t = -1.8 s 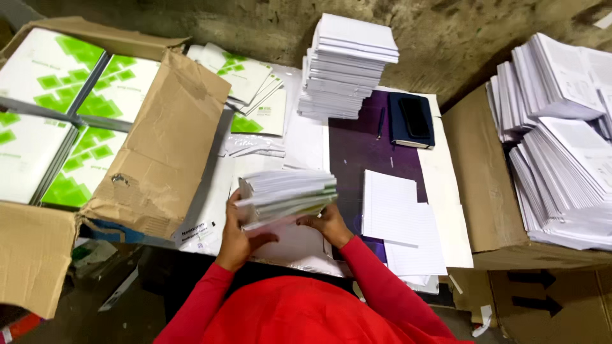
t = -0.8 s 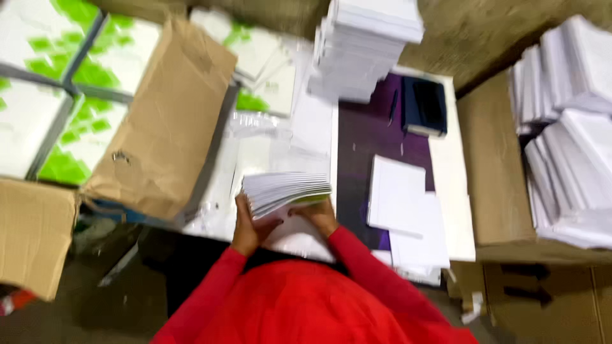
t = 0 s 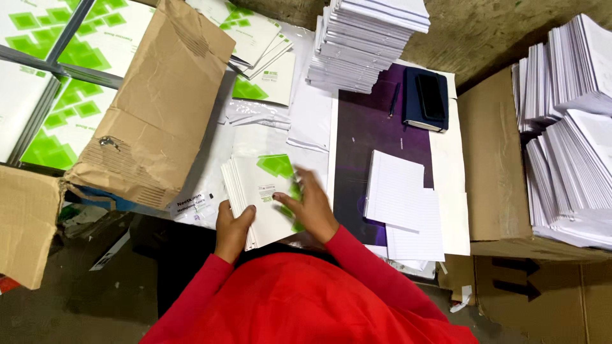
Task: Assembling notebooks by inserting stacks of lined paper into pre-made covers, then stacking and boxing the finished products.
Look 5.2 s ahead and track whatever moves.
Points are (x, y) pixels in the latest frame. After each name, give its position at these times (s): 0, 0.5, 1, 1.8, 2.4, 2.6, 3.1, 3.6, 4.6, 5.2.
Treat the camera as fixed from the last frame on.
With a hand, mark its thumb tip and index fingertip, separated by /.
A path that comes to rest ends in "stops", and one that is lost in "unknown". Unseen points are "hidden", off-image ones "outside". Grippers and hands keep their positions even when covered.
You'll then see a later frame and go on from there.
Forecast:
stack of green-and-white notebooks: (263, 199) (277, 188) (273, 190) (270, 190) (270, 192) (268, 191) (295, 185) (296, 185) (271, 191) (270, 191)
left hand: (255, 204)/(240, 200) (274, 193)/(260, 186) (261, 198)/(249, 190) (269, 202)/(245, 189) (265, 204)/(247, 194) (271, 201)/(257, 190) (281, 202)/(284, 186) (281, 212)/(289, 187) (236, 205)/(244, 197) (229, 207)/(239, 197)
right hand: (272, 195)/(294, 168) (282, 200)/(287, 183) (287, 199)/(288, 183) (283, 200)/(284, 182) (292, 198)/(281, 174) (274, 215)/(278, 168) (317, 202)/(304, 160) (323, 201)/(312, 163) (309, 205)/(297, 167) (310, 205)/(299, 167)

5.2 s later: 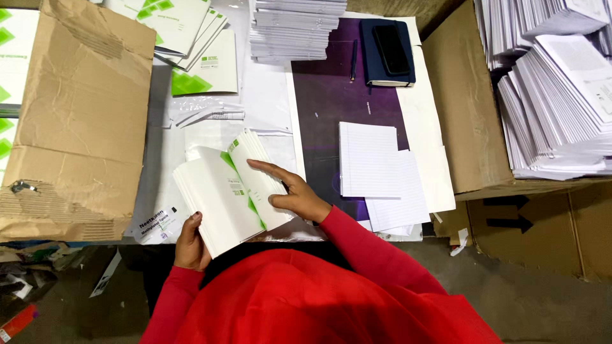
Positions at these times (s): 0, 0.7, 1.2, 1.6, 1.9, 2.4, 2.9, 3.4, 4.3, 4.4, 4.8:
stack of green-and-white notebooks: (233, 192) (249, 183) (237, 190) (223, 199) (220, 201) (225, 199) (231, 204) (230, 182) (237, 189) stops
left hand: (198, 215)/(208, 202) (210, 205)/(231, 195) (202, 210)/(208, 193) (176, 209)/(199, 195) (185, 209)/(201, 199) (231, 205)/(199, 204) (212, 210)/(213, 206) (221, 214)/(183, 178) (241, 231)/(186, 191) (239, 225)/(193, 192) (239, 222)/(206, 201)
right hand: (272, 203)/(250, 164) (294, 188)/(275, 148) (266, 200)/(255, 163) (250, 206)/(248, 160) (246, 210)/(241, 175) (239, 225)/(240, 207) (284, 179)/(276, 188) (261, 199)/(256, 174) (251, 215)/(261, 187) (249, 214)/(256, 187) (250, 214)/(254, 191)

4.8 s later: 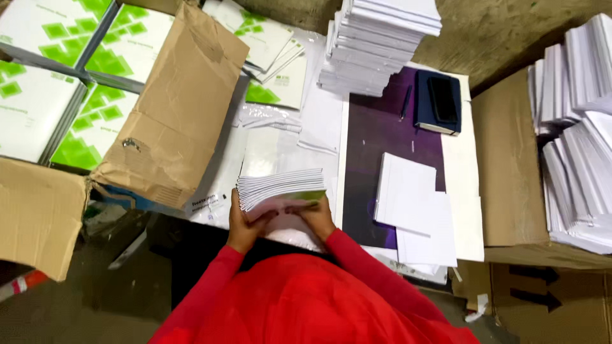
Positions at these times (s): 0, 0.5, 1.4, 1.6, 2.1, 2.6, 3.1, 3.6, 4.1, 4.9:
stack of green-and-white notebooks: (281, 194) (288, 226) (296, 198) (296, 197) (292, 198) (292, 206) (292, 203) stops
left hand: (278, 219)/(255, 193) (294, 237)/(300, 231) (292, 216)/(269, 191) (292, 225)/(265, 192) (285, 216)/(263, 195) (282, 219)/(262, 200) stops
right hand: (285, 216)/(293, 196) (320, 204)/(297, 209) (308, 218)/(322, 189) (309, 215)/(323, 189) (322, 208)/(330, 187) (295, 234)/(281, 215) (297, 245)/(282, 225) (302, 245)/(285, 220) (294, 242)/(281, 221) (298, 244)/(282, 225)

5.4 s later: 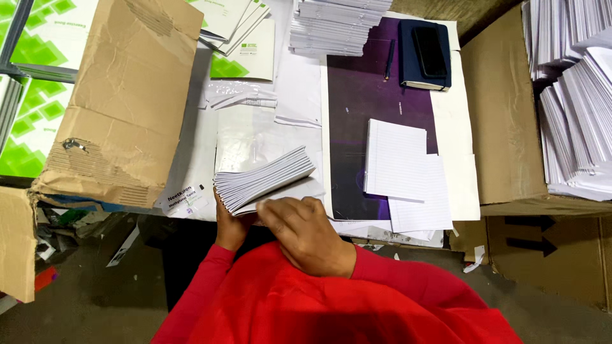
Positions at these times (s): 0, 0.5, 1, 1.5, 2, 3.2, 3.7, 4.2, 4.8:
stack of green-and-white notebooks: (265, 183) (263, 182) (262, 184) (265, 195) (275, 210) (273, 206) (269, 204) (264, 208) (269, 205)
left hand: (259, 205)/(234, 187) (261, 204)/(236, 188) (256, 205)/(238, 185) (257, 205)/(241, 194) (255, 203)/(241, 200) (250, 195)/(246, 200) (237, 198)/(240, 199) (219, 199)/(228, 198) (237, 191)/(239, 200)
right hand: (274, 231)/(257, 206) (281, 222)/(264, 196) (279, 222)/(266, 208) (283, 237)/(269, 228) (297, 253)/(284, 247) (317, 224)/(313, 214) (322, 236)/(320, 233) (322, 223)/(317, 201) (320, 212)/(312, 189)

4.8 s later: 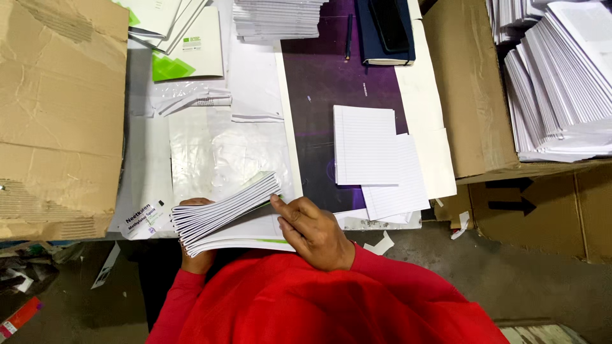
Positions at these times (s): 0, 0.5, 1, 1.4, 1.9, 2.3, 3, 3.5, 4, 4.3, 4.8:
left hand: (198, 203)/(201, 212) (188, 210)/(199, 210) (189, 213)/(198, 212) (192, 214)/(200, 213) (195, 213)/(200, 212) (197, 213)/(202, 211) (199, 215)/(201, 212) (201, 216)/(202, 213) (205, 216)/(204, 212) stops
right hand: (282, 219)/(269, 197) (285, 229)/(280, 227) (282, 227)/(280, 227) (282, 231)/(276, 228) (280, 228)/(276, 225) (282, 236)/(276, 233) (282, 209)/(262, 192) (281, 221)/(271, 220) (280, 216)/(262, 192) (282, 213)/(261, 189) (285, 219)/(269, 214)

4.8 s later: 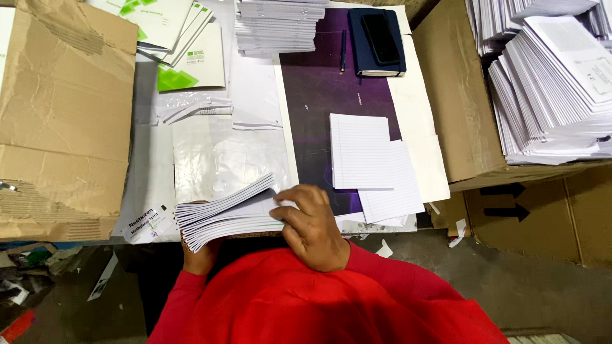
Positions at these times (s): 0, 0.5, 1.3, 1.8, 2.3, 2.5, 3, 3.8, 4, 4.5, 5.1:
stack of green-and-white notebooks: (228, 213) (226, 214) (227, 215) (228, 215) (227, 214) (226, 214) (230, 214) (219, 198) stops
left hand: (210, 220)/(207, 216) (212, 221)/(209, 216) (217, 221)/(211, 216) (220, 221)/(213, 215) (222, 221)/(215, 214) (223, 221)/(214, 214) (224, 221)/(214, 214) (225, 218)/(215, 210) stops
right hand: (287, 218)/(272, 214) (278, 215)/(259, 196) (276, 219)/(261, 210) (277, 225)/(262, 211) (272, 221)/(259, 199) (275, 220)/(260, 203) (278, 220)/(269, 185) (268, 229)/(257, 214) (269, 221)/(256, 193) (270, 203)/(258, 177) (271, 206)/(255, 180)

